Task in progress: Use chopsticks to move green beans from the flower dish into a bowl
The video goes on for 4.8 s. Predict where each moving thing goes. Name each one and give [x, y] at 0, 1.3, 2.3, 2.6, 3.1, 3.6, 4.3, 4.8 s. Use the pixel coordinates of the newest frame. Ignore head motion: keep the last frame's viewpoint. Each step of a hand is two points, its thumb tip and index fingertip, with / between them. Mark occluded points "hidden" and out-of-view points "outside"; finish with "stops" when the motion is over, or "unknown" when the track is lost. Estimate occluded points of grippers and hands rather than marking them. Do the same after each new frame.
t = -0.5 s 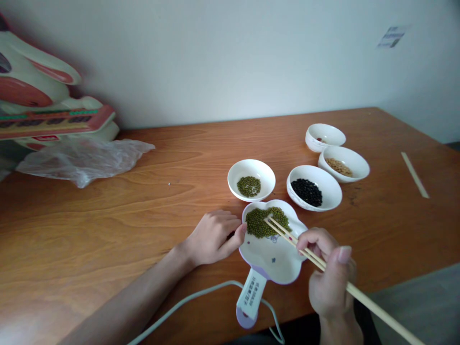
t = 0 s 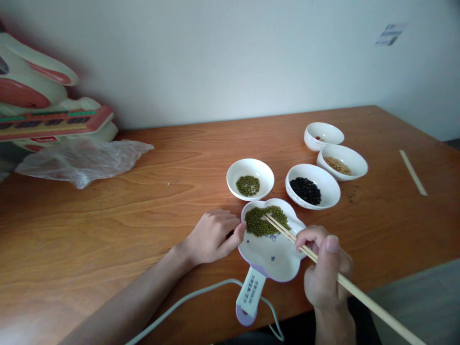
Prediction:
pair of wooden chopsticks: [335, 274] [340, 281] [342, 279] [349, 277] [328, 273] [344, 288] [340, 285] [351, 271]
right hand: [332, 240]/[298, 252] [346, 254]/[300, 257] [346, 251]/[300, 254] [391, 272]/[315, 256] [373, 270]/[296, 249] [360, 266]/[307, 266] [336, 249]/[299, 259] [434, 287]/[324, 253]

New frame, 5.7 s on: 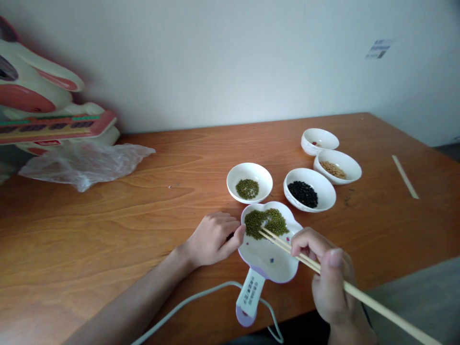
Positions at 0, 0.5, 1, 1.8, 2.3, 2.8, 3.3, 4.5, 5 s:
pair of wooden chopsticks: [343, 285] [335, 286] [330, 285] [334, 289] [332, 286] [339, 287] [336, 263] [332, 281] [337, 287]
right hand: [338, 256]/[297, 263] [330, 258]/[294, 266] [324, 257]/[292, 265] [331, 263]/[293, 267] [325, 256]/[292, 267] [357, 275]/[300, 270] [369, 238]/[298, 233] [327, 248]/[293, 261] [336, 260]/[297, 266]

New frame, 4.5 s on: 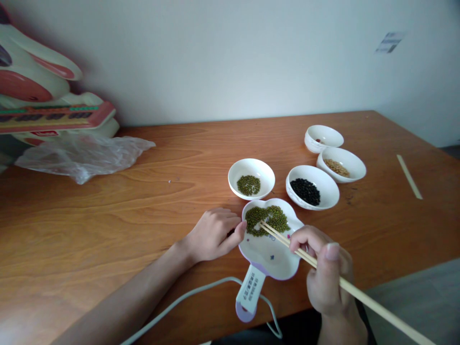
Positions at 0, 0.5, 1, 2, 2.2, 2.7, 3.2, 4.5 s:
pair of wooden chopsticks: [336, 280] [341, 286] [341, 286] [329, 256] [361, 271] [343, 267] [344, 264] [343, 271]
right hand: [332, 247]/[295, 259] [341, 259]/[299, 263] [338, 255]/[299, 265] [354, 231]/[294, 225] [379, 247]/[309, 241] [345, 239]/[304, 252] [344, 235]/[304, 249] [348, 248]/[302, 254]

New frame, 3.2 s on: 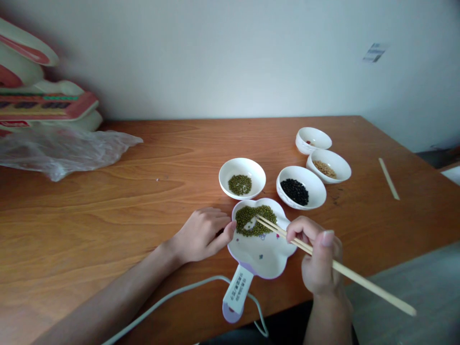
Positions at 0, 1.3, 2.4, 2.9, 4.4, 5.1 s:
pair of wooden chopsticks: [328, 262] [326, 269] hidden [345, 256] [356, 285] [334, 274]
right hand: [328, 234]/[292, 248] [332, 247]/[290, 252] unknown

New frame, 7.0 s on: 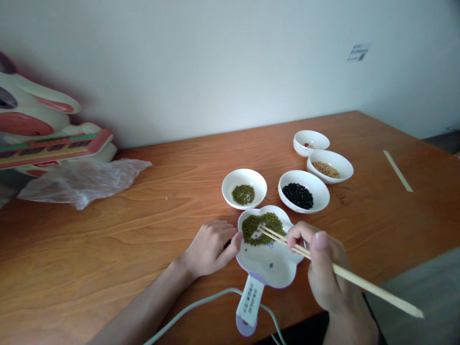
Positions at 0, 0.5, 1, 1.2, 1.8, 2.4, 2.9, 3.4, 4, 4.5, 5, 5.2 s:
pair of wooden chopsticks: [333, 268] [330, 266] [346, 274] [332, 255] [345, 273] [332, 267] [344, 272] [331, 244] [347, 265] [336, 264] [343, 269] [346, 270]
right hand: [316, 234]/[294, 256] [310, 231]/[293, 254] [361, 247]/[302, 254] [336, 222]/[286, 234] [332, 239]/[301, 257] [316, 234]/[294, 252] [341, 243]/[301, 256] [347, 213]/[290, 222] [339, 234]/[304, 250] [327, 232]/[298, 251] [334, 234]/[301, 253] [338, 238]/[303, 254]

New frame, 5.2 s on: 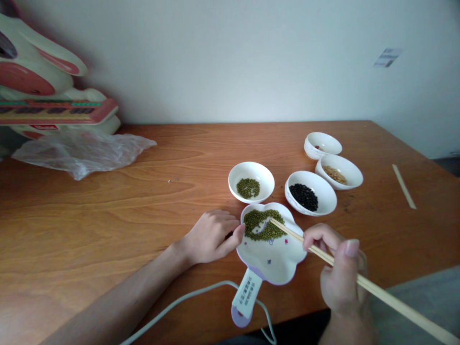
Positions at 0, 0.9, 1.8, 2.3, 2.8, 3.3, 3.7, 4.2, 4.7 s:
pair of wooden chopsticks: [355, 277] [351, 274] [356, 276] [340, 268] [355, 284] [344, 280] [341, 277] [350, 284] [348, 280]
right hand: [352, 244]/[307, 255] [344, 238]/[307, 253] [369, 252]/[309, 251] [356, 243]/[302, 237] [355, 256]/[306, 261] [331, 243]/[300, 260] [331, 241]/[298, 258] [349, 253]/[304, 261] [343, 247]/[303, 259]

